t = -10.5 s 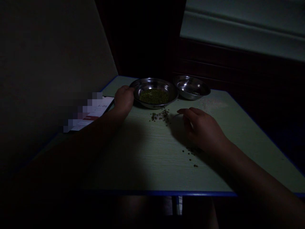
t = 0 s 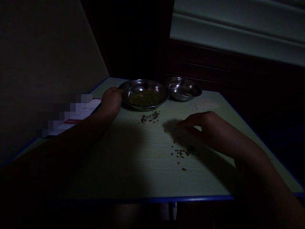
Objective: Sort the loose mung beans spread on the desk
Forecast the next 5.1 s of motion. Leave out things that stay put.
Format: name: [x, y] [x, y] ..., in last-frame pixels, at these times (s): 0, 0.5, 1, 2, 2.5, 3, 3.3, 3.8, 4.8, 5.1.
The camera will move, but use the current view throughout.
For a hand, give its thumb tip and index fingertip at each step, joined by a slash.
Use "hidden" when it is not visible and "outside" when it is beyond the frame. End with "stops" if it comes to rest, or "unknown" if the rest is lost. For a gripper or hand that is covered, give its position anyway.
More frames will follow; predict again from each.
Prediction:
clear plastic triangular scraper: [172, 128] [175, 143] [167, 128] [161, 129] [170, 124] [172, 127] [192, 112] [192, 113] [179, 115] [176, 115]
right hand: [188, 129]/[171, 133] [184, 145]/[180, 155] [187, 128]/[167, 132] [167, 120]/[160, 124] [175, 118]/[170, 113] [175, 121]/[170, 117] [195, 111]/[191, 106] [192, 114]/[189, 110] [184, 118]/[173, 114] [185, 120]/[174, 117]

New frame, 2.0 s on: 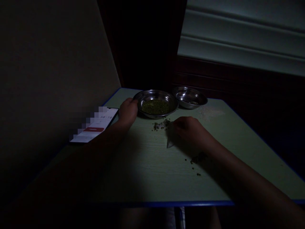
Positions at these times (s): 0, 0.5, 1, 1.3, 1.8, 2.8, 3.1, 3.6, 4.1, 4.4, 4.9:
clear plastic triangular scraper: [171, 135] [178, 130] [180, 132] [199, 119] [198, 119] [186, 121] [184, 121] [170, 124] stops
right hand: [176, 127]/[169, 130] [184, 124]/[178, 119] [183, 127]/[177, 123] [201, 117]/[197, 113] [198, 120]/[195, 117] [191, 125]/[180, 120] [192, 126]/[181, 123] [181, 129]/[170, 128] [180, 129]/[168, 130] [180, 130]/[170, 131] [179, 132]/[168, 132]

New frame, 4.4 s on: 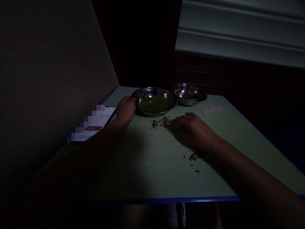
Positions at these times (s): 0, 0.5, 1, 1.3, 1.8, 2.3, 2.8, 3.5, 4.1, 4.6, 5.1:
clear plastic triangular scraper: [169, 122] [170, 123] [172, 126] [168, 128] [174, 136] [174, 133] [171, 131] [175, 119] [174, 120] [172, 132] [172, 131]
right hand: [179, 128]/[169, 128] [178, 129]/[167, 129] [181, 131]/[167, 130] [179, 132]/[165, 132] [184, 136]/[174, 142] [189, 133]/[175, 139] [183, 133]/[171, 137] [181, 120]/[170, 117] [179, 119]/[174, 118] [175, 126]/[169, 123] [175, 126]/[168, 124]

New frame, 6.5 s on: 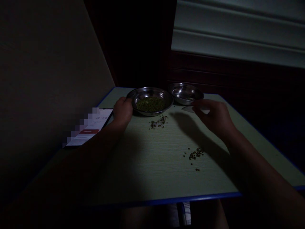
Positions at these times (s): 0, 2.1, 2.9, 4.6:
clear plastic triangular scraper: [189, 109] [170, 120] [170, 120] [170, 122]
right hand: [194, 108]/[186, 107] [181, 124]/[167, 123] [181, 125]/[168, 123] [180, 129]/[168, 126]

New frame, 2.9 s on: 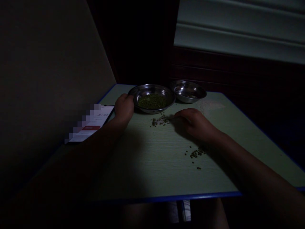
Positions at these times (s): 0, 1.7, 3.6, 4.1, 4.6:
clear plastic triangular scraper: [172, 118] [171, 120] [185, 144] [193, 135] [180, 111]
right hand: [183, 124]/[170, 121] [181, 127]/[169, 124] [197, 141]/[188, 152] [203, 137]/[191, 140] [186, 117]/[175, 107]

